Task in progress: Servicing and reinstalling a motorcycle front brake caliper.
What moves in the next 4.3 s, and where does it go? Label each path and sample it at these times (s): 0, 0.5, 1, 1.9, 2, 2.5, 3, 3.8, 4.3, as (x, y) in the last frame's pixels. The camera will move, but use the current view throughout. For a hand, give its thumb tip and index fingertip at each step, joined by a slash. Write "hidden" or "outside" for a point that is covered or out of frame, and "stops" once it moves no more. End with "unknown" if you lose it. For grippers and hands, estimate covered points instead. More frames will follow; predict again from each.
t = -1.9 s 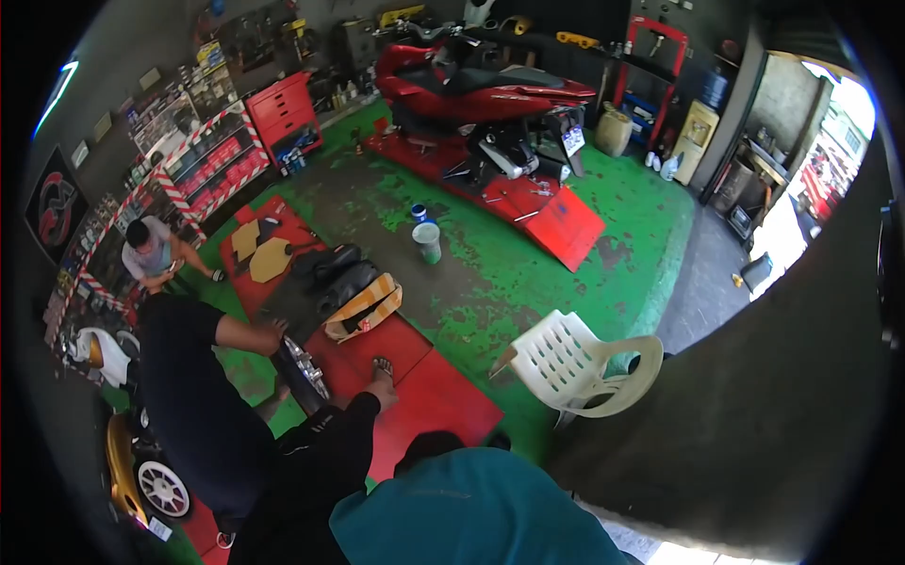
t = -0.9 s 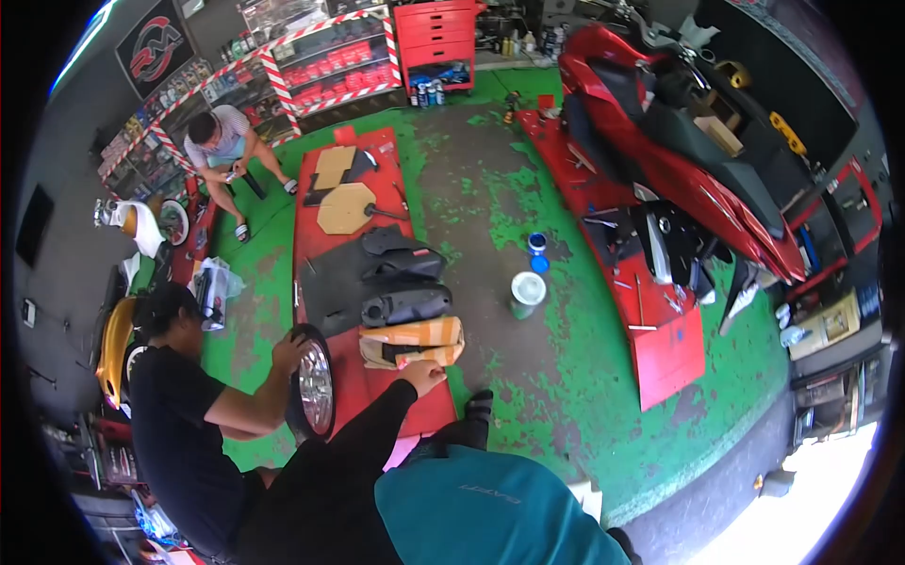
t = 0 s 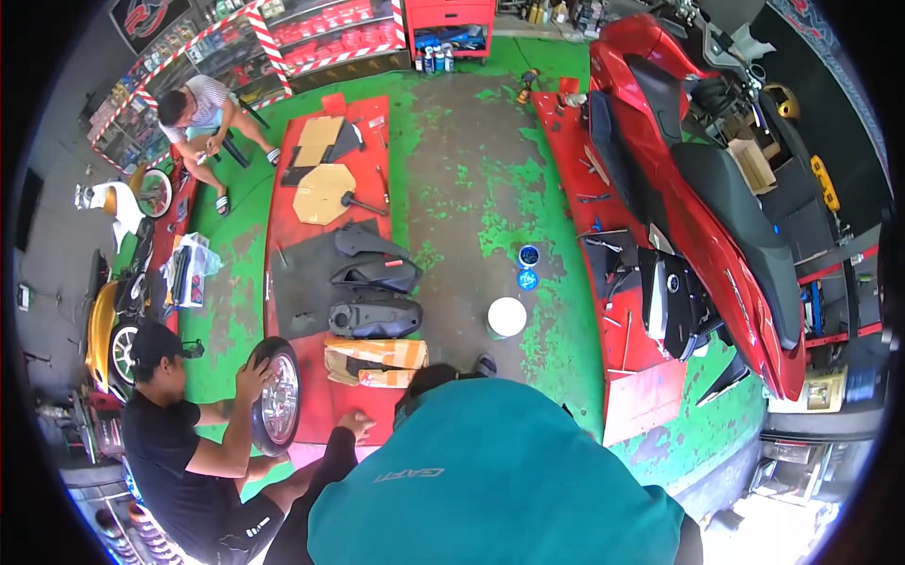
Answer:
left hand: (373, 424)/(368, 418) (381, 343)/(378, 340) (368, 223)/(367, 226) (358, 204)/(358, 206) (371, 192)/(371, 192) (397, 122)/(396, 126) (388, 77)/(391, 81) (391, 82)/(390, 86) (414, 43)/(417, 47)
right hand: (569, 430)/(574, 433) (561, 291)/(561, 291) (552, 276)/(555, 282) (527, 221)/(527, 232) (526, 202)/(527, 212) (549, 130)/(549, 139) (505, 136)/(505, 146) (503, 123)/(502, 133) (518, 82)/(514, 90)

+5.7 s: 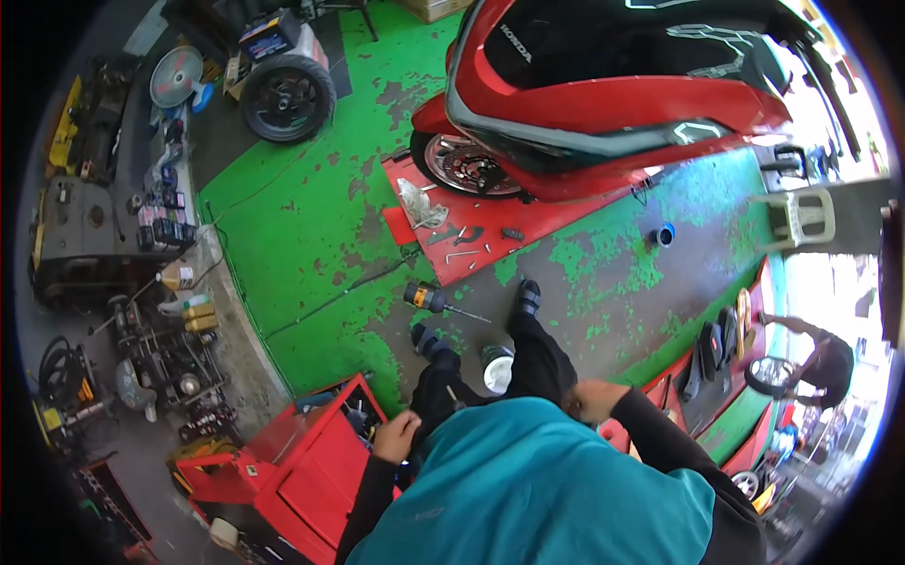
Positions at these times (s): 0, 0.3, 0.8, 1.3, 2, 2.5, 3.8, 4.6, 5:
black metal caliper bracket with stud: (444, 234) (444, 234) (444, 234) (444, 234) (444, 234) (440, 237) (426, 285) (414, 276) (417, 278)
left hand: (418, 420)/(414, 419) (455, 453)/(453, 455) (443, 293)/(443, 281) (420, 264)/(411, 248) (416, 268)/(399, 251) (418, 267)/(401, 249) (427, 282)/(423, 269) (419, 274)/(415, 262) (422, 277)/(418, 265)
right hand: (573, 414)/(567, 416) (589, 400)/(588, 403) (492, 288)/(493, 282) (481, 240)/(483, 224) (456, 238)/(454, 220) (451, 241)/(453, 233) (548, 255)/(551, 244) (466, 238)/(468, 228) (465, 235)/(468, 225)

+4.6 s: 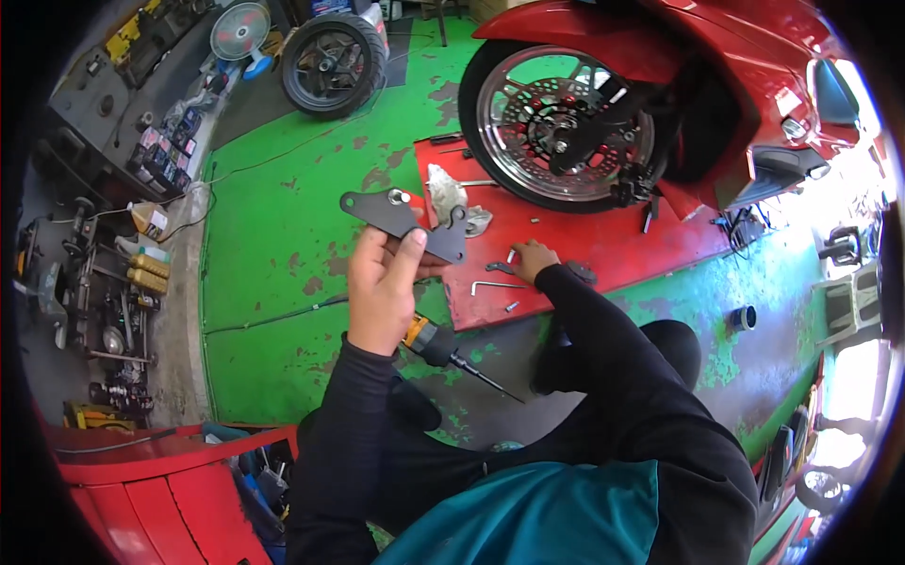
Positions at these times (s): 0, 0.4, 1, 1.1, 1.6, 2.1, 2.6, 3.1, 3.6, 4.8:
black metal caliper bracket with stud: (403, 223) (408, 221) (441, 247) (447, 255) (441, 257) (465, 257) (368, 213) (398, 222) (412, 224) (418, 259)
silver caliper slide pin: (511, 256) (511, 256) hidden hidden hidden hidden (528, 207) (498, 203) (490, 207) (502, 219)
left hand: (417, 232)/(416, 215) (421, 239)/(422, 220) (443, 264)/(445, 226) (440, 265)/(445, 227) (443, 268)/(447, 231) (460, 262)/(467, 224) (392, 217)/(385, 189) (442, 231)/(410, 199) (461, 237)/(429, 209) (465, 252)/(434, 236)
right hand: (508, 270)/(513, 257) (507, 268)/(513, 255) (505, 267)/(512, 253) (504, 267)/(512, 253) (506, 270)/(511, 256) (507, 249)/(509, 232) (531, 236)/(512, 189) (520, 225)/(487, 188) (506, 217)/(481, 199) (511, 242)/(504, 212)

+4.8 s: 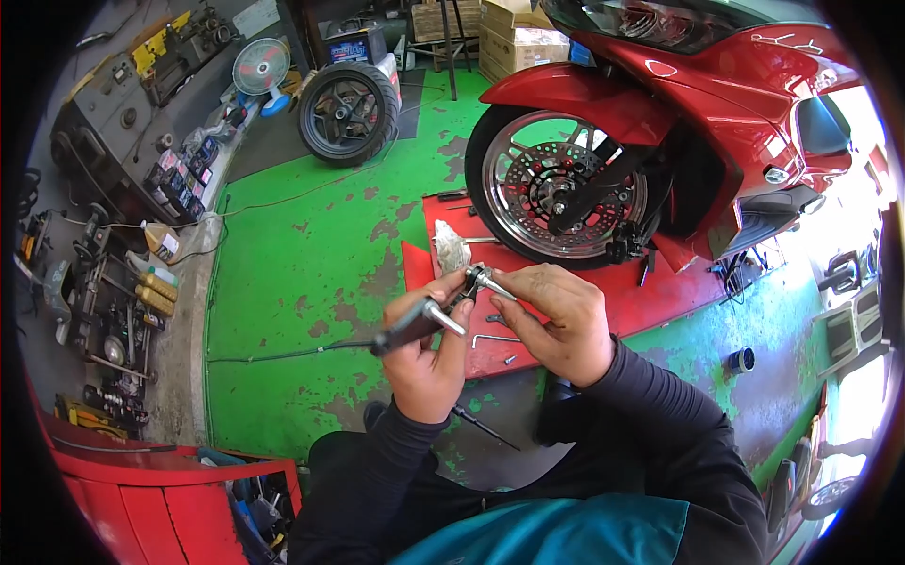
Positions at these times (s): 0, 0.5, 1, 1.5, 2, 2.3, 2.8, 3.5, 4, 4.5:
black metal caliper bracket with stud: (424, 319) (432, 343) (425, 336) (416, 324) (417, 316) (419, 322) (421, 322) (447, 317) (437, 317) (437, 314)
silver caliper slide pin: (496, 287) (499, 295) (511, 295) (512, 294) (516, 294) (516, 293) (513, 298) (510, 287) stops
left hand: (465, 311)/(438, 296) (470, 319)/(444, 312) (476, 321)/(439, 305) (466, 315)/(429, 295) (456, 311)/(421, 284) (489, 330)/(421, 271) (502, 330)/(388, 253) (498, 318)/(406, 249) (490, 315)/(407, 247) (487, 318)/(415, 249)
right hand: (506, 304)/(500, 277) (509, 313)/(504, 293) (513, 309)/(510, 288) (517, 308)/(516, 284) (517, 307)/(518, 290) (520, 302)/(519, 287) (512, 308)/(514, 290) (512, 294)/(506, 292) stops

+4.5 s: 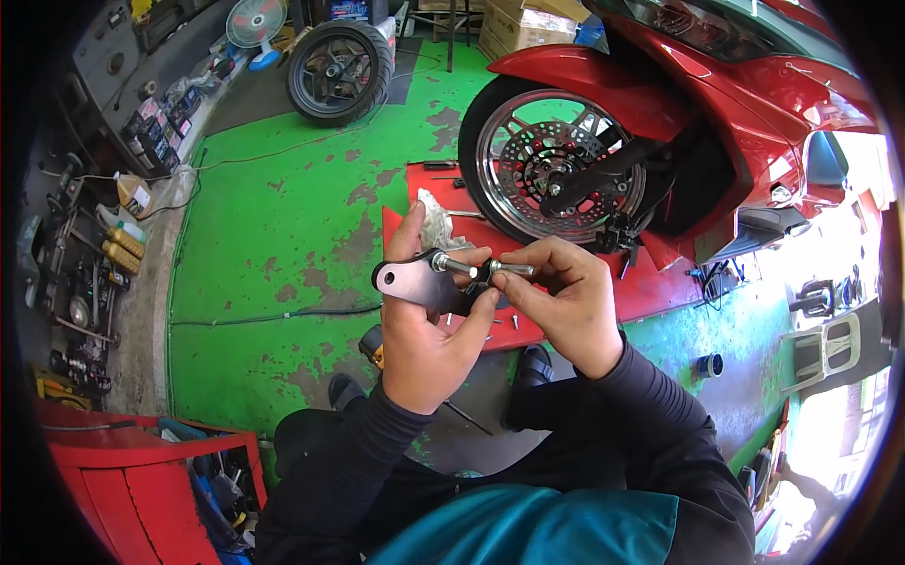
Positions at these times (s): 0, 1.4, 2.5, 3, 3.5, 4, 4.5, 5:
black metal caliper bracket with stud: (431, 285) (433, 308) (443, 322) (445, 324) (433, 335) (428, 360) (426, 359) (439, 362)
silver caliper slide pin: (511, 268) (517, 287) (513, 286) (530, 298) (523, 321) (508, 314) (498, 300) (506, 294)
left hand: (485, 294)/(415, 210) (481, 299)/(441, 234) (469, 299)/(464, 265) (506, 307)/(511, 269) (501, 315)/(503, 290) (489, 312)/(482, 297) (490, 310)/(479, 296) (492, 307)/(489, 292)
right hand: (504, 280)/(507, 268) (509, 296)/(514, 275) (494, 292)/(511, 274) (509, 296)/(526, 276) (514, 312)/(520, 299) (507, 342)/(510, 309) (498, 318)/(496, 324) (501, 306)/(510, 307)

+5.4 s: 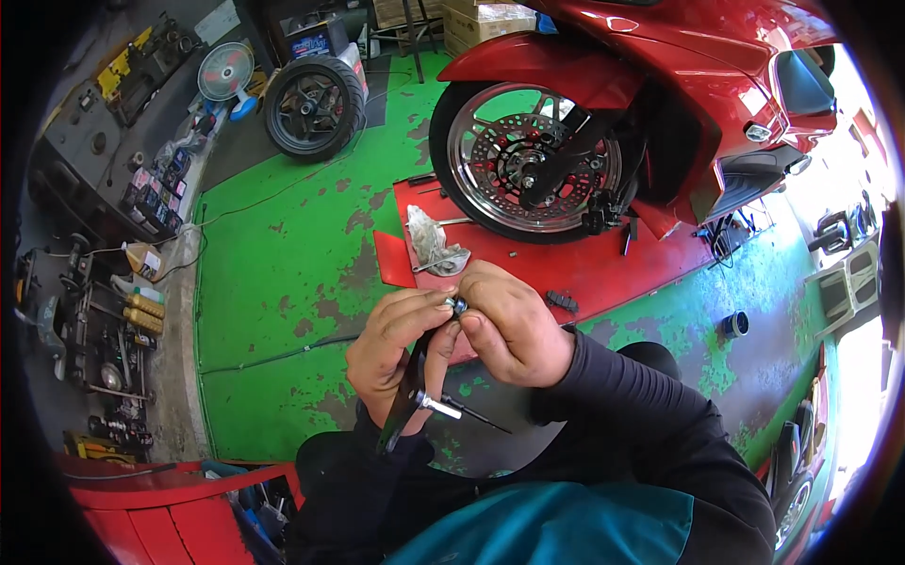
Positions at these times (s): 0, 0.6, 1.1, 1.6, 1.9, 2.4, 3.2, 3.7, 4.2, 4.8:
black metal caliper bracket with stud: (412, 381) (408, 375) (425, 352) (426, 367) (421, 354) (422, 378) (424, 373) (423, 378) (415, 380) (372, 395)
silver caliper slide pin: (461, 307) (463, 300) (466, 288) (472, 292) (476, 295) (472, 294) (471, 304) (484, 329) (480, 337) (443, 347)
left hand: (453, 321)/(444, 311) (459, 320)/(453, 315) (456, 308)/(446, 282) (464, 305)/(466, 270) (458, 308)/(452, 280) (455, 307)/(449, 294) (462, 324)/(438, 298) (465, 334)/(453, 316) (462, 337)/(453, 318) (419, 348)/(408, 327)
right hand: (459, 320)/(473, 319) (462, 315)/(467, 312) (464, 290)/(468, 297) (473, 279)/(463, 291) (479, 288)/(469, 298) (474, 316)/(468, 304) (472, 326)/(469, 317) (477, 330)/(469, 332) (492, 314)/(474, 333) (520, 245)/(516, 255)

